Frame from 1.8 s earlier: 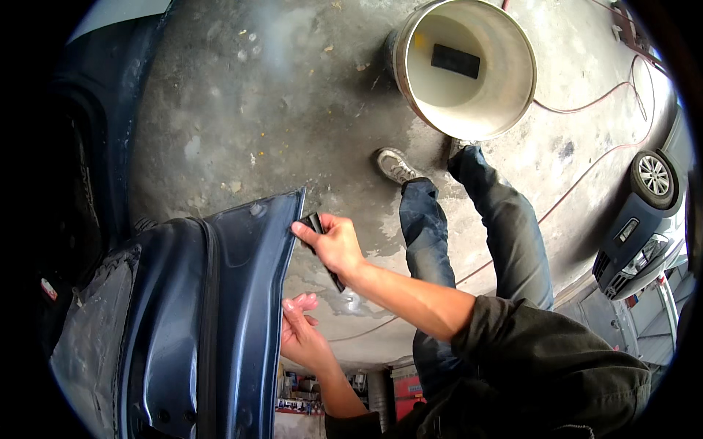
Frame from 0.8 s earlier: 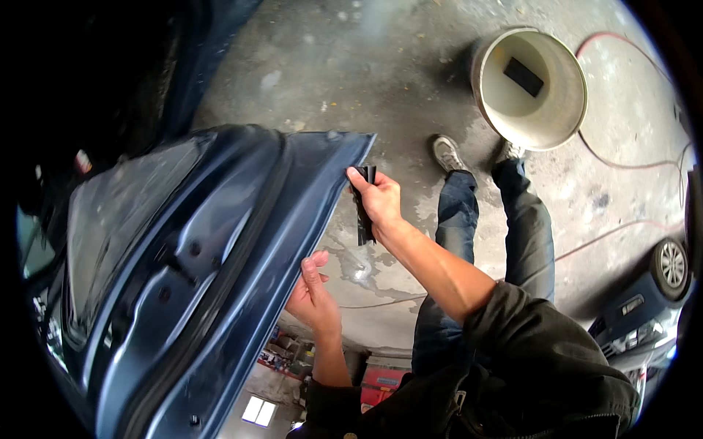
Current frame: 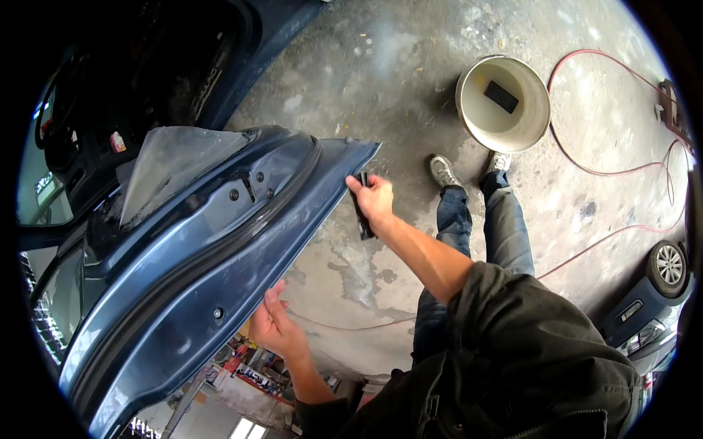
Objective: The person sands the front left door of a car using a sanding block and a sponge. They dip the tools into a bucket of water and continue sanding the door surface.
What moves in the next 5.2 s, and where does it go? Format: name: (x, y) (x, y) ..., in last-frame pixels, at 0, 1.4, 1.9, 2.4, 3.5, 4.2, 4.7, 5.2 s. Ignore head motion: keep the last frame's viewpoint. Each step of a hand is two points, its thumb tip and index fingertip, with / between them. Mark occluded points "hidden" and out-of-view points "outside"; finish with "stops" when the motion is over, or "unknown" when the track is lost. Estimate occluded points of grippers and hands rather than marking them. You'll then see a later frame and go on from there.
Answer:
black sandpaper sheet with backing pad: (362, 211) (257, 348) (198, 406) (217, 400) (334, 250) (484, 195) (514, 161) (514, 149)
blue front car door: (192, 241) (100, 332) (100, 332) (100, 332) (100, 332) (110, 337) (158, 345) (177, 328)
left hand: (266, 290)/(277, 281) (219, 371)/(226, 358) (222, 372)/(218, 364) (216, 369)/(215, 359) (223, 359)/(230, 347) (236, 322)/(251, 332) (273, 368)/(283, 363) (274, 375)/(284, 374)
right hand: (348, 182)/(356, 194) (233, 310)/(245, 320) (169, 361)/(183, 372) (182, 354)/(197, 361) (328, 212)/(335, 225) (480, 154)/(478, 159) (501, 126)/(502, 135) (499, 110)/(497, 109)

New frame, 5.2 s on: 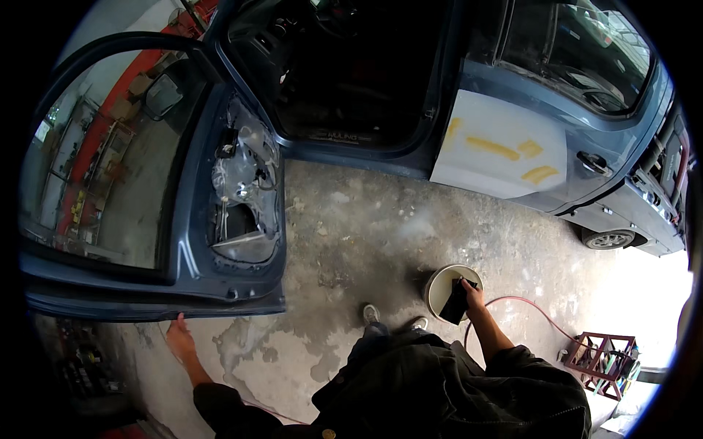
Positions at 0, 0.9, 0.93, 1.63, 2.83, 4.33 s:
black sandpaper sheet with backing pad: (456, 302) (465, 309) (468, 311) (461, 251) (455, 155) (435, 184)
blue front car door: (187, 192) (209, 182) (209, 182) (209, 182) hidden hidden
left hand: (179, 314)/(183, 324) (317, 283)/(317, 288) (323, 274)/(323, 278) (434, 102)/(439, 107) (449, 141)/(451, 142) (445, 140)/(451, 143)
right hand: (462, 279)/(460, 281) (476, 291)/(473, 296) (478, 291)/(476, 297) (474, 234)/(471, 239) (457, 146)/(461, 152) (437, 182)/(438, 186)

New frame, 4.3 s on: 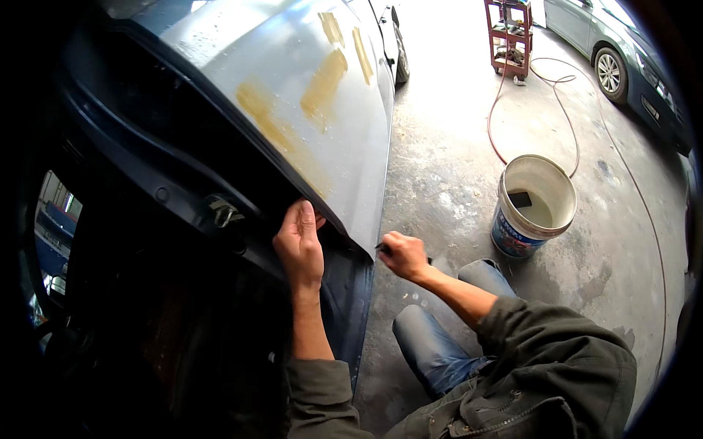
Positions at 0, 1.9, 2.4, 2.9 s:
black sandpaper sheet with backing pad: (387, 249) (482, 152) (492, 133) (490, 131)
white plastic bucket: (534, 204) (511, 187) (502, 175) (502, 174)
right hand: (383, 247)/(391, 243) (480, 176)/(474, 166) (487, 143)/(492, 136) (486, 140)/(490, 136)

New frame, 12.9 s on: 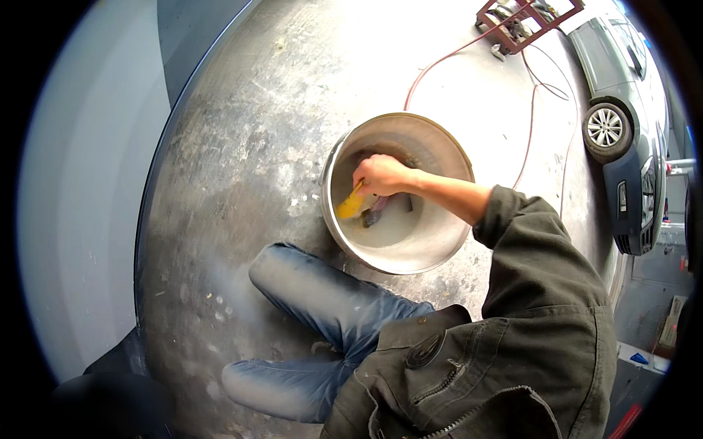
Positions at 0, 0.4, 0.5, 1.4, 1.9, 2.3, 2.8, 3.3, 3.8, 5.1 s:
yellow and white perforated sanding disc: (351, 203) (368, 161) (378, 158) (195, 240) (172, 202) (154, 294) (149, 306) (177, 266) (370, 128) hidden
dark green sanding block: hidden (415, 187) (415, 187) (398, 183) (158, 248) (127, 289) (134, 309) (135, 291) (375, 120) hidden
right hand: (361, 193)/(359, 185) (389, 142)/(384, 144) (387, 139)/(378, 140) (380, 179)/(384, 159) (186, 254)/(157, 202) (143, 292)/(121, 251) (154, 311)/(123, 286) (160, 269)/(140, 230) (370, 120)/(354, 113) (372, 200)/(365, 182)

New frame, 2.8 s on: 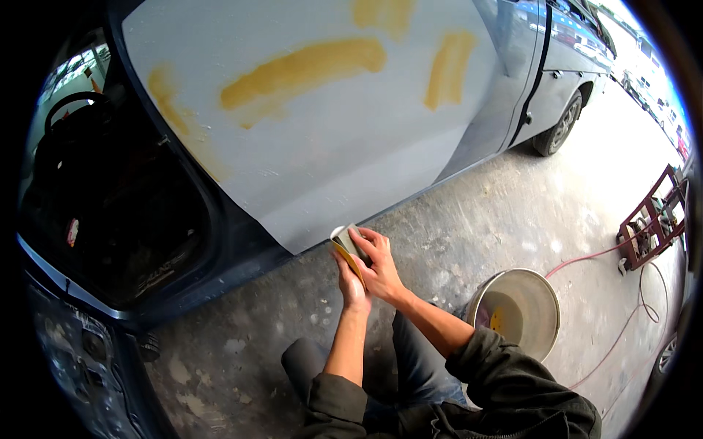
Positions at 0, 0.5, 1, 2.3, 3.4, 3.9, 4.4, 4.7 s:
yellow and white perforated sanding disc: (346, 255) (396, 256) (518, 275) hidden (217, 36) (245, 162) (200, 122) (205, 148)
dark green sanding block: (351, 245) (381, 239) (525, 269) hidden (160, 50) (213, 171) (156, 133) (189, 165)
left hand: (330, 252)/(350, 235) (391, 237)/(364, 215) (321, 149)/(306, 124) (231, 93)/(182, 59) (339, 327)/(317, 307) (318, 335)/(294, 318) (321, 330)/(298, 312) (319, 328)/(296, 310)
right hand: (350, 259)/(351, 231) (397, 247)/(390, 222) (521, 269)/(515, 262) (478, 336)/(481, 321) (248, 30)/(194, 38) (258, 165)/(227, 174) (213, 114)/(165, 114) (236, 152)/(191, 163)

